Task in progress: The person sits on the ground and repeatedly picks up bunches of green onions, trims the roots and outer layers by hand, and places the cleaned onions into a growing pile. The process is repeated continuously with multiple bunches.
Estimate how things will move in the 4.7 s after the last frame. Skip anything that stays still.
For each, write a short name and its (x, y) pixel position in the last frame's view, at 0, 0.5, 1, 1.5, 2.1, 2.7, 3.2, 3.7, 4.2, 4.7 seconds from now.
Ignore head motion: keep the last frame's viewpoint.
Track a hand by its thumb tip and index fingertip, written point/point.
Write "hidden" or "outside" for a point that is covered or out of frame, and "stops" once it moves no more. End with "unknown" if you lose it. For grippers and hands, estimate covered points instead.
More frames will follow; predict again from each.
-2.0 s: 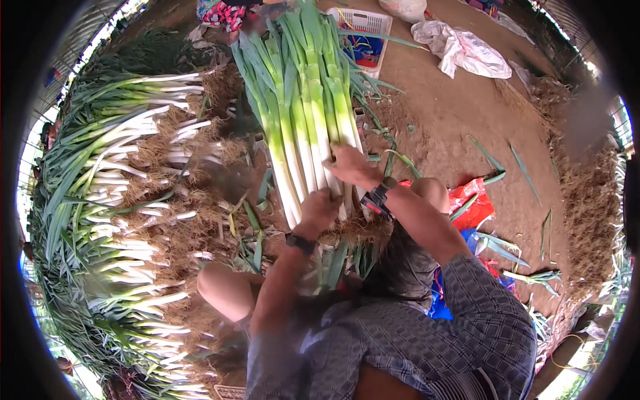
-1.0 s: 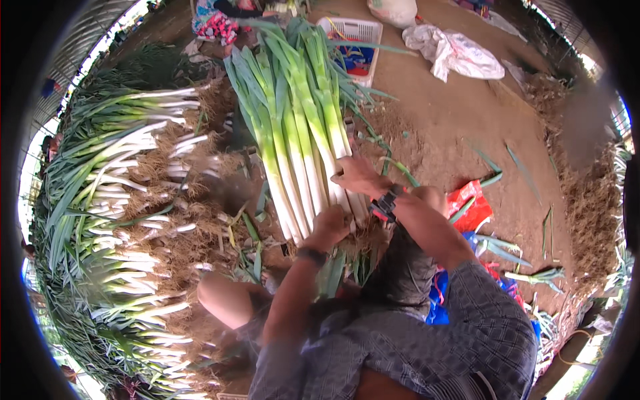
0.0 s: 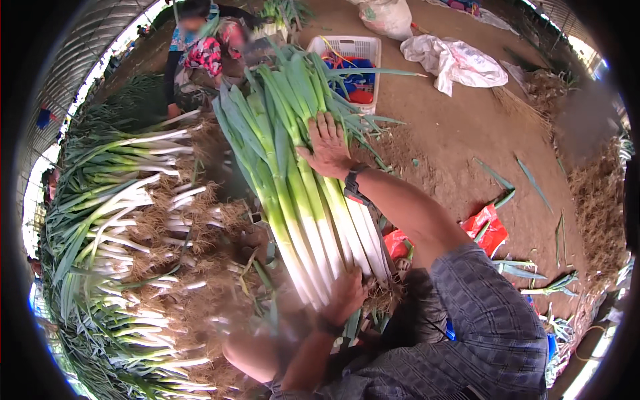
thick green onion: hidden hidden hidden (154, 382) (166, 369) (168, 397) (192, 377) (206, 384) (209, 393) (204, 386)
left hand: (372, 285)/(361, 276) (372, 281)/(359, 276) (372, 269)/(360, 265) (209, 331)/(209, 324) (194, 347)/(200, 344) (235, 346)/(240, 336) (202, 361)/(207, 352) (229, 370)/(223, 356) (208, 399)/(207, 375) (182, 380)/(174, 365)
right hand: (299, 152)/(312, 120) (298, 162)/(314, 129) (340, 173)/(344, 146) (418, 217)/(420, 218) (433, 212)/(436, 214) (252, 356)/(241, 344) (362, 339)/(351, 326) (349, 340)/(351, 326) (352, 327)/(348, 319) (339, 344)/(331, 331)

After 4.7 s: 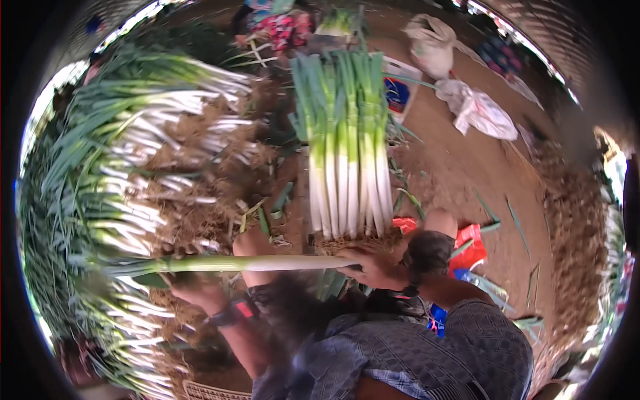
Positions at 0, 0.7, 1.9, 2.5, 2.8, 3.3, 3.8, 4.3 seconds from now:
thick green onion: (195, 264) (354, 134) (360, 135) stops
left hand: (161, 263)/(162, 244) (364, 215)/(357, 218) (368, 233)/(358, 232) (368, 239)/(360, 238) (365, 238)/(361, 239) (221, 226)/(223, 217) (155, 272)/(158, 270) (146, 271)/(145, 270)
right hand: (342, 269)/(339, 252) (361, 196)/(366, 202) (358, 189)/(375, 189) (348, 183)/(350, 160) (349, 187)/(348, 163) (388, 174)/(384, 171) (430, 198)/(432, 202) (440, 207)/(440, 210)

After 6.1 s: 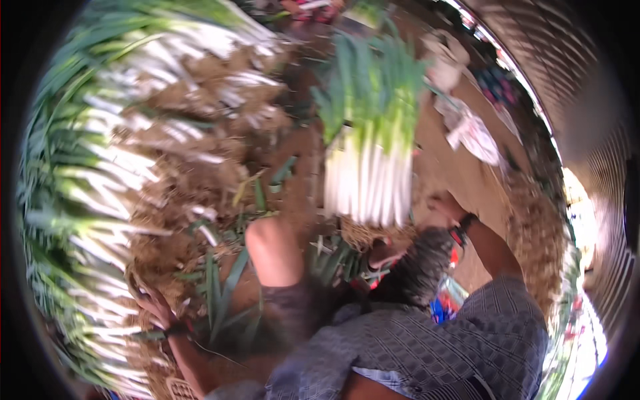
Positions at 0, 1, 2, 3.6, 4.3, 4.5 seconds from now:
left hand: (142, 269)/(134, 264) (315, 234)/(310, 229) (347, 222)/(342, 218) (362, 201)/(369, 175) (239, 221)/(244, 215) (246, 229)/(247, 218)
right hand: (436, 208)/(435, 206) (433, 220)/(432, 215) (395, 223)/(397, 218) (386, 154)/(396, 134) (443, 210)/(435, 211) (450, 215)/(444, 215)

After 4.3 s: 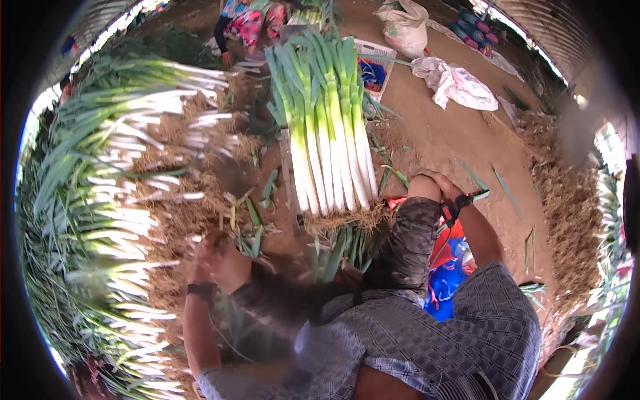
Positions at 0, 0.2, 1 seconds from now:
left hand: (215, 240)/(222, 233) (224, 244)/(223, 236) (294, 206)/(284, 208)

